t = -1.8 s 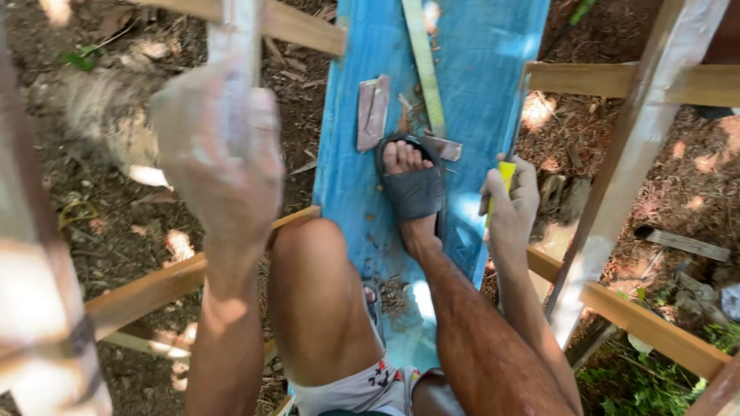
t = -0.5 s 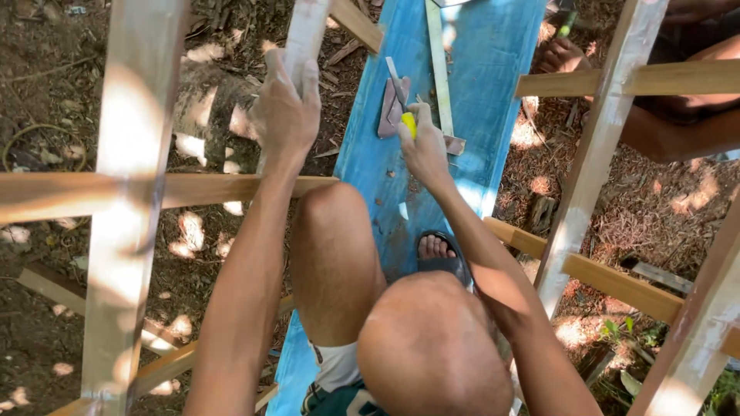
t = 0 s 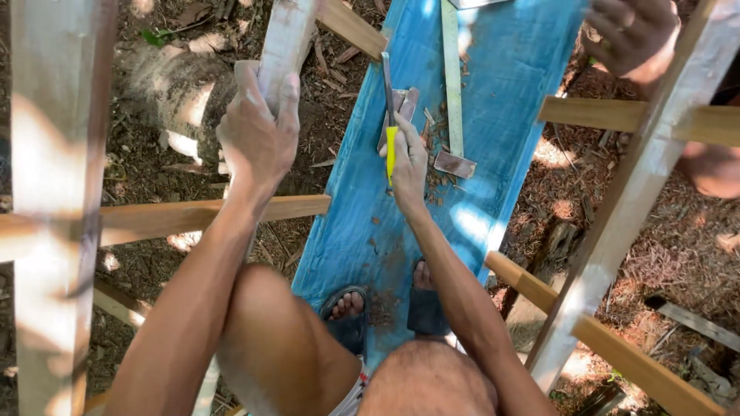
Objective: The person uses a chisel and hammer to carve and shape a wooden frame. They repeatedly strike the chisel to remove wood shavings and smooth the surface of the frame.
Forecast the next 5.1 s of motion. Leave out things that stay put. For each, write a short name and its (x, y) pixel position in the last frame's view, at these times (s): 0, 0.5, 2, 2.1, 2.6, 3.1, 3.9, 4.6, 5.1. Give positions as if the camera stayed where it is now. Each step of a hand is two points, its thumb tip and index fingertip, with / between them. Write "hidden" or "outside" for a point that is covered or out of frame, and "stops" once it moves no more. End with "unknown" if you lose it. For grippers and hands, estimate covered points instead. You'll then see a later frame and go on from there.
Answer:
yellow-handled chisel: (391, 124) (377, 126) (371, 121) (372, 117) (373, 120) (376, 113) (396, 102) (414, 101) (401, 87)
right hand: (399, 134)/(397, 113) (371, 145)/(380, 118) (362, 137)/(372, 109) (361, 136)/(372, 109) (362, 138)/(372, 111) (365, 132)/(374, 105) (383, 119)/(403, 95) (416, 152)/(404, 103) (404, 119)/(400, 82)

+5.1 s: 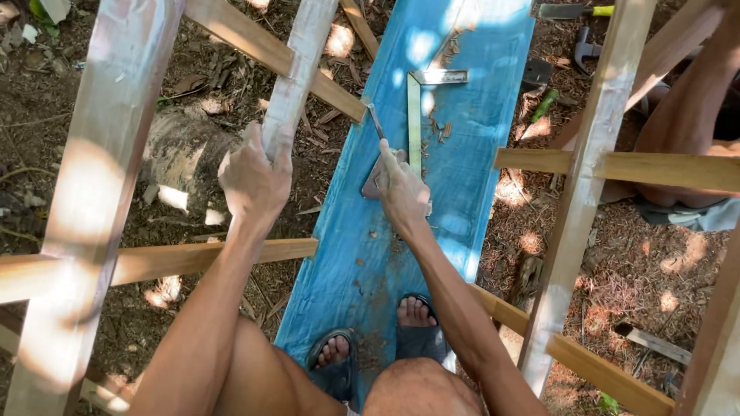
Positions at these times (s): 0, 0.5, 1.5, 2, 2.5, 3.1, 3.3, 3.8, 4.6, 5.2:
yellow-handled chisel: (384, 142) (388, 143) (384, 145) (384, 143) (387, 147) (374, 176) (372, 171) (371, 165) (371, 173) (370, 173)
right hand: (388, 169)/(384, 138) (387, 166)/(382, 137) (384, 167)/(381, 138) (385, 165)/(380, 135) (386, 166)/(381, 139) (379, 193)/(372, 166) (380, 195)/(372, 163) (382, 192)/(370, 159) (380, 197)/(369, 162) (376, 198)/(368, 164)

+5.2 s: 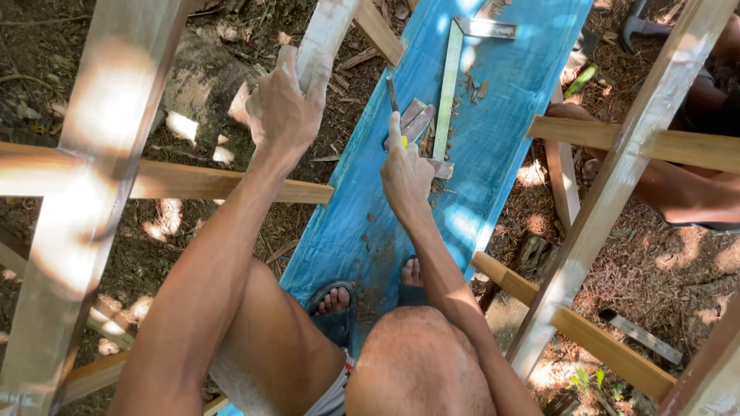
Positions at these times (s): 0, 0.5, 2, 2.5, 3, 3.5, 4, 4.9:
yellow-handled chisel: (398, 122) (399, 118) (398, 118) (401, 116) (408, 100) (403, 102) (406, 110) (405, 98)
right hand: (401, 151)/(398, 112) (403, 150)/(399, 108) (392, 128)/(402, 102) (394, 126)/(402, 101) (400, 111)/(407, 85) (396, 113)/(404, 87) (402, 113)/(410, 87) (396, 98)/(407, 71)

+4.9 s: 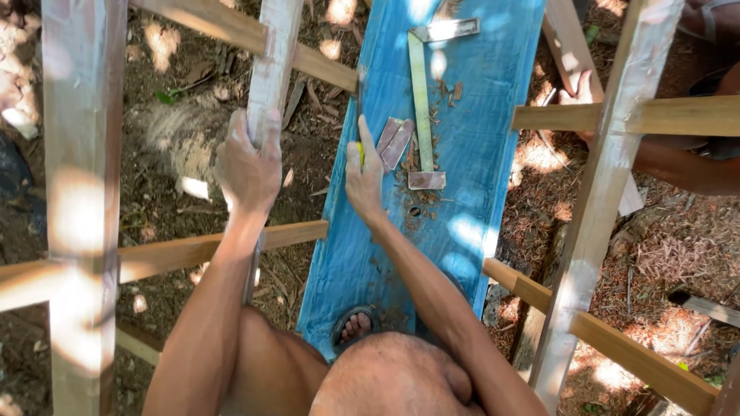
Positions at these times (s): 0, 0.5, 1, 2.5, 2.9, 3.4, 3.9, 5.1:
yellow-handled chisel: (361, 131) (397, 139) (400, 201) (399, 202) (399, 201) (400, 200) (400, 204) (357, 249)
left hand: (274, 113)/(262, 133) (276, 114)/(264, 132) (280, 122)/(254, 114) (265, 129)/(255, 125) (266, 130)/(261, 127) (338, 205)/(332, 190) (329, 238)/(315, 241) (343, 243)/(349, 235)
right hand: (351, 133)/(358, 104) (388, 160)/(401, 125) (404, 222)/(405, 198) (398, 223)/(407, 197) (398, 224)/(407, 198) (399, 222)/(408, 198) (399, 223)/(408, 198) (363, 257)/(367, 260)

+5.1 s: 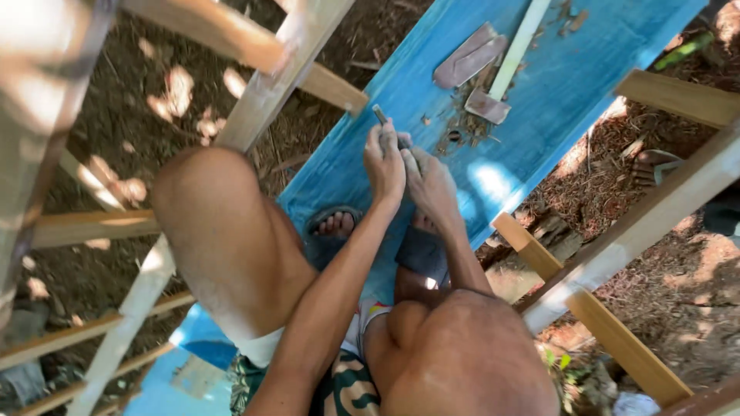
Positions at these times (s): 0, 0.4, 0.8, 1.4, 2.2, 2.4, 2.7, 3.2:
yellow-handled chisel: (395, 141) (384, 135) (382, 132) (384, 125) (385, 130) (393, 131) (397, 137) (314, 132)
left hand: (387, 126)/(390, 122) (371, 121)/(382, 111) (369, 116)/(377, 102) (371, 115)/(380, 106) (373, 115)/(382, 104) (379, 113)/(389, 103) (375, 105)/(390, 101) (274, 91)/(300, 71)
right hand: (402, 151)/(399, 159) (389, 151)/(389, 154) (389, 145)/(397, 160) (390, 133)/(401, 155) (386, 137)/(400, 167) (384, 147)/(391, 154) (388, 165)/(387, 145) (326, 159)/(304, 120)

